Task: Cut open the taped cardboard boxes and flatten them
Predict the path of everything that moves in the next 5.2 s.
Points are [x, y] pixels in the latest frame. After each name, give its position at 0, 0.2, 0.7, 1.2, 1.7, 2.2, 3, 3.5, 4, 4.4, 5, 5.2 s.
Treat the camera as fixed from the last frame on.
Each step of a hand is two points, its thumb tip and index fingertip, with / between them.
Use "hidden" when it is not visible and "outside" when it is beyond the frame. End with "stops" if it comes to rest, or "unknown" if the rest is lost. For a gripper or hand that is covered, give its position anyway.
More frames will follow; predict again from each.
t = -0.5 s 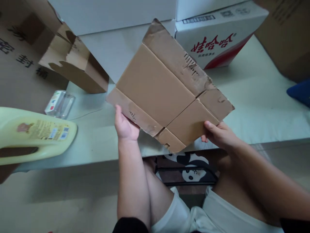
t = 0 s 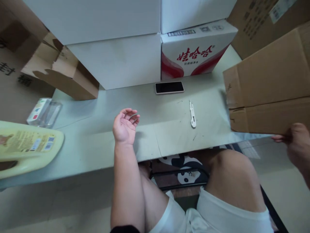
small brown cardboard box: [235, 76] [263, 68] hidden hidden hidden hidden hidden hidden hidden hidden hidden hidden
small brown cardboard box with taped seam: [65, 71] [65, 71] [65, 71] [65, 71] [69, 77] [136, 127] [159, 117] [176, 124] [174, 128] [145, 113] [177, 130] [175, 130]
left hand: [121, 112]/[128, 112] [124, 110]/[130, 110] [120, 109]/[127, 111] [101, 123]/[101, 134] [93, 126]/[95, 136] [71, 133]/[78, 125] [136, 108]/[130, 106] [161, 132]/[154, 126] [158, 137]/[161, 127] [128, 136]/[135, 128] [200, 159]/[198, 166] [192, 145]/[193, 141]

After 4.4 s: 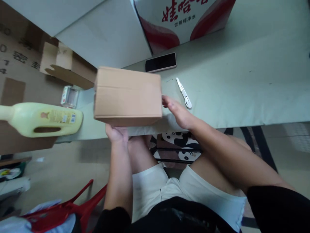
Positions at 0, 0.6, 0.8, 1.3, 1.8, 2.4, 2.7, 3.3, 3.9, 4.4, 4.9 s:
small brown cardboard box with taped seam: [128, 96] [148, 113] [145, 114] [149, 114] stops
white utility knife: [184, 93] [184, 93] [184, 93] [182, 91] [185, 92] [217, 101] [208, 98] [202, 100] [213, 97] [200, 91] [210, 96]
left hand: [108, 117]/[117, 110] [170, 142]/[170, 147] [139, 129]/[143, 125] [151, 116]/[153, 106] [152, 116]/[155, 101] [151, 116]/[156, 100] [152, 116]/[156, 101] [152, 116]/[156, 100] [151, 116]/[155, 100] [146, 118]/[147, 117] [141, 121]/[140, 110]
right hand: [167, 101]/[153, 97] [170, 120]/[162, 115] [166, 118]/[158, 115] [180, 100]/[179, 95] [188, 96]/[188, 99] [232, 85]/[216, 98] [247, 81]/[201, 91] [205, 101]/[190, 86] [220, 94]/[207, 83] [199, 91]/[192, 84] [182, 98]/[177, 92]

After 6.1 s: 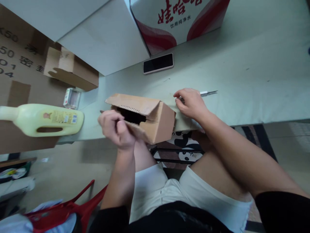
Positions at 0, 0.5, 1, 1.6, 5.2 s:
small brown cardboard box with taped seam: [143, 118] [127, 123] [135, 107] [141, 100] [153, 117]
left hand: [115, 124]/[118, 124] [79, 134]/[89, 131] [116, 125]/[124, 116] [114, 126]/[125, 117] [111, 111]/[124, 108]
right hand: [176, 100]/[172, 99] [161, 127]/[158, 124] [162, 113]/[154, 96] [162, 112]/[172, 77] [172, 101]/[166, 98]

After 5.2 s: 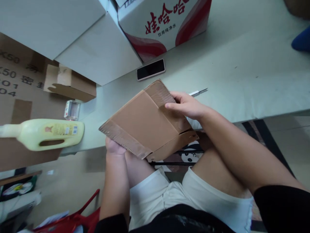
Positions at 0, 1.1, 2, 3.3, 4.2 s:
small brown cardboard box with taped seam: [148, 123] [130, 80] outside hidden hidden
small brown cardboard box with torn taped seam: [70, 83] [70, 83] [70, 83] [70, 83] [96, 112]
left hand: [107, 121]/[120, 117] [111, 99]/[115, 97] [99, 101]/[101, 103] [73, 119]/[80, 127] [66, 131]/[71, 130]
right hand: [162, 107]/[158, 104] [148, 102]/[157, 101] [269, 63]/[274, 63] [98, 96]/[95, 95] [96, 117]/[98, 122]

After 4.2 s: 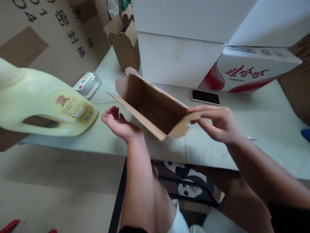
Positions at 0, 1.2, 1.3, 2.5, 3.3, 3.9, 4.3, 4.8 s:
small brown cardboard box with torn taped seam: [154, 107] [197, 122] [198, 121] [181, 109] [211, 104] [189, 121] [188, 124] [189, 124]
left hand: [108, 113]/[112, 113] [182, 105]/[188, 99] [183, 105]/[187, 99] [155, 101]/[157, 94] [197, 112]/[197, 129] [187, 106]/[177, 94] [179, 105]/[175, 99] [181, 107]/[176, 99]
right hand: [195, 119]/[190, 126] [240, 139]/[232, 127] [239, 136]/[230, 128] [221, 127]/[211, 121] [244, 130]/[238, 114] [230, 140]/[223, 126] [231, 138]/[221, 124] [231, 140]/[220, 125]

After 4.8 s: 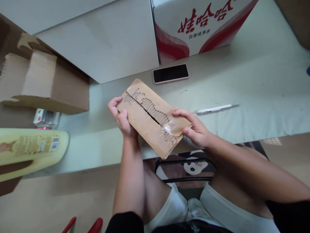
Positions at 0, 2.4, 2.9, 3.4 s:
small brown cardboard box with torn taped seam: [153, 118] [156, 115] [157, 114] [158, 113]
white utility knife: [217, 109] hidden [200, 162] [199, 158]

